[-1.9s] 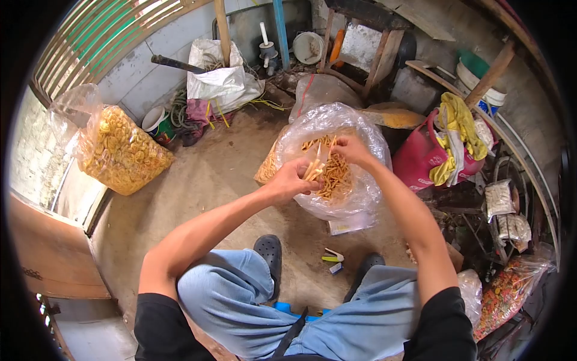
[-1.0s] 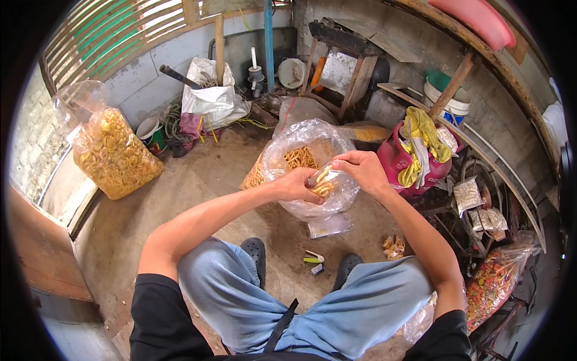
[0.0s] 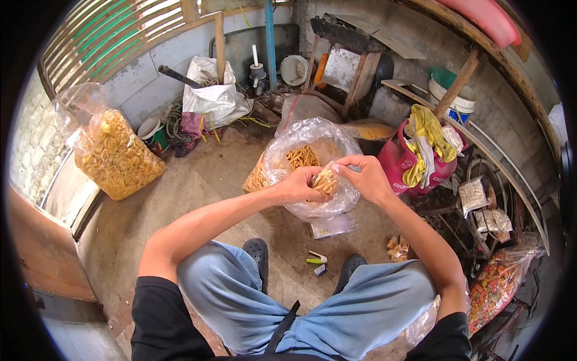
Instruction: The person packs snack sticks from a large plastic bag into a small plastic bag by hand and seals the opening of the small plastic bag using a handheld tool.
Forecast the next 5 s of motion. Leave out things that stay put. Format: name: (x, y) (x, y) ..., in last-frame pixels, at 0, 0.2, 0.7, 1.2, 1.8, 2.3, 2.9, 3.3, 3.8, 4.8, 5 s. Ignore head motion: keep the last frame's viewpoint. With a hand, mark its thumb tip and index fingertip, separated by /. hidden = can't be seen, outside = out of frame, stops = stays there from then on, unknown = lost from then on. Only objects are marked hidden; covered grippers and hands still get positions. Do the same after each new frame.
small clear plastic bag of snack sticks: (325, 181) (325, 178) (322, 181) (317, 176) (299, 174) (301, 172) (296, 169) (295, 168) (296, 167) (333, 190) (332, 190)
left hand: (326, 200)/(334, 185) (326, 198)/(333, 181) (327, 200)/(335, 183) (319, 192)/(323, 178) (306, 188)/(307, 178) (308, 186)/(307, 177) (304, 182)/(302, 175) (304, 180)/(303, 174) (305, 179)/(303, 173) (336, 208)/(339, 199) (333, 209)/(337, 199)
right hand: (337, 169)/(337, 166) (343, 159)/(342, 153) (334, 176)/(328, 170) (330, 166)/(324, 161) (322, 181)/(321, 181) (309, 179)/(307, 178) (308, 184)/(308, 184) (310, 185)/(309, 186) (314, 177)/(312, 176) (360, 164)/(355, 159) (358, 164)/(353, 160)

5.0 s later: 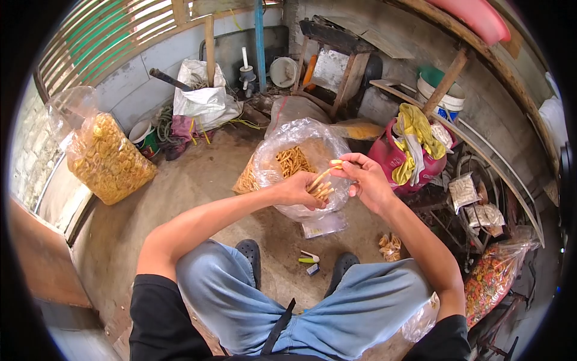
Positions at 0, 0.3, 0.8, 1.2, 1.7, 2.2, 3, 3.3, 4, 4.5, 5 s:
small clear plastic bag of snack sticks: (321, 189) (317, 186) (314, 185) (319, 191) (321, 191) (317, 193) (318, 190) (311, 184) (285, 164) (291, 163) (293, 166)
few yellow snack sticks: (327, 171) (324, 171) (323, 171) (326, 177) (322, 185) hidden hidden hidden hidden hidden hidden
left hand: (322, 208)/(326, 198) (319, 207)/(325, 197) (318, 203)/(320, 194) (321, 208)/(326, 197) (321, 211)/(328, 198) (321, 211)/(328, 197) (326, 189)/(328, 189) (316, 183)/(319, 186) (292, 171)/(291, 165) (298, 171)/(297, 165) (298, 179)/(298, 168)
right hand: (345, 162)/(341, 158) (336, 166)/(333, 162) (338, 170)/(337, 165) (341, 172)/(342, 167) (334, 182)/(331, 176) (329, 196)/(327, 186) (333, 182)/(334, 177) (327, 172)/(325, 167) (299, 185)/(297, 182) (291, 187)/(293, 185) (308, 148)/(307, 150)

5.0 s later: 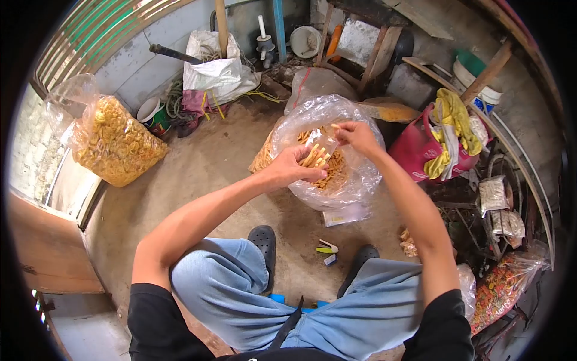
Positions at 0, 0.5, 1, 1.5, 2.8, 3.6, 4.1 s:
small clear plastic bag of snack sticks: (317, 155) (344, 184) (344, 186) (344, 185) (346, 194) (344, 195) (349, 184)
few yellow snack sticks: (336, 128) (369, 155) (379, 156) (357, 160) hidden hidden hidden
left hand: (322, 172)/(323, 158) (345, 206)/(349, 192) (344, 212)/(353, 195) (349, 210)/(357, 194) (350, 215)/(359, 201) (349, 212)/(354, 201) (358, 201)/(360, 189)
right hand: (335, 131)/(334, 133) (372, 157)/(375, 145) (382, 158)/(385, 145) (363, 164)/(362, 157) (352, 186)/(355, 179) (342, 190)/(341, 185) (360, 166)/(349, 169)

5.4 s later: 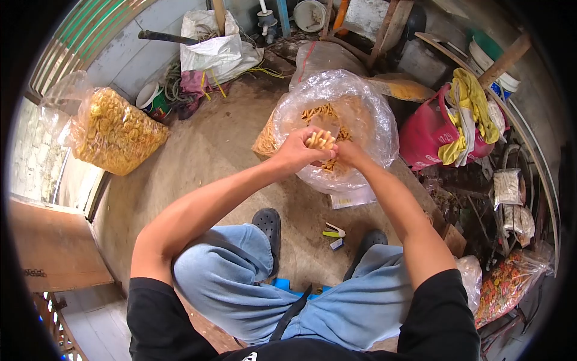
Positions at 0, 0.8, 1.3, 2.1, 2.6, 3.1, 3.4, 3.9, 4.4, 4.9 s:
small clear plastic bag of snack sticks: (321, 142) (329, 140) (347, 160) (333, 161) (331, 176) (349, 186) (350, 179) (350, 173) (354, 170) (357, 159)
curved yellow snack stick: hidden (344, 113) (388, 129) (370, 119) (368, 164) (352, 178) (346, 172) (344, 163) hidden hidden
left hand: (332, 152)/(329, 139) (341, 153)/(339, 139) (357, 182)/(356, 164) (342, 184)/(342, 162) (333, 199)/(343, 179) (347, 212)/(358, 190) (351, 205)/(361, 183) (358, 193)/(370, 168) (351, 143)/(368, 154) (352, 125)/(370, 139)
right hand: (332, 155)/(333, 153) (352, 112)/(349, 111) (412, 115)/(400, 112) (390, 117)/(383, 112) (390, 155)/(381, 151) (374, 173)/(366, 170) (374, 171)/(372, 168) (371, 176)/(364, 161) (380, 157)/(376, 150) (384, 137)/(385, 124)

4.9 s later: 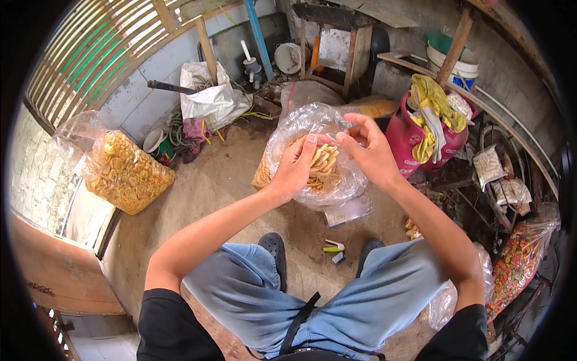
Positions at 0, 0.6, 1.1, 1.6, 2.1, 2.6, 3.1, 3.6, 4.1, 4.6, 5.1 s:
small clear plastic bag of snack sticks: (323, 159) (326, 168) (324, 162) (321, 158) (321, 163) (325, 173) (322, 169) (320, 169) (328, 172) stops
left hand: (313, 134)/(330, 144) (327, 150)/(332, 151) (321, 146)/(328, 146) (317, 135)/(321, 134) (319, 142)/(323, 139) (324, 151)/(328, 151) (319, 143)/(324, 146) (320, 144)/(325, 145) (329, 150)/(333, 148) (325, 149)/(320, 146) (324, 151)/(322, 146)
right hand: (337, 138)/(338, 130) (337, 149)/(335, 148) (333, 142)/(332, 140) (328, 137)/(324, 134) (330, 142)/(326, 139) (336, 151)/(333, 148) (339, 158)/(328, 147) (340, 163)/(332, 146) (336, 153)/(335, 151) (340, 146)/(338, 149) (337, 146)/(335, 148)

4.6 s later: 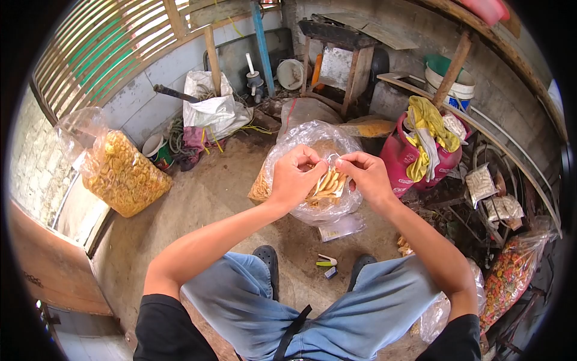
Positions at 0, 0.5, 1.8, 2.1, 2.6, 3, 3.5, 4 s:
small clear plastic bag of snack sticks: (327, 183) (324, 184) (325, 186) (328, 196) (328, 202) (329, 197) stops
left hand: (325, 165)/(320, 162) (324, 167)/(322, 162) (328, 165)/(329, 161) (327, 176)/(326, 177) (330, 181)/(331, 179) (331, 174)/(330, 176) stops
right hand: (339, 163)/(337, 165) (336, 163)/(334, 165) (336, 164)/(333, 164) (335, 175)/(332, 176) (337, 183)/(333, 180) (339, 178)/(334, 175) stops

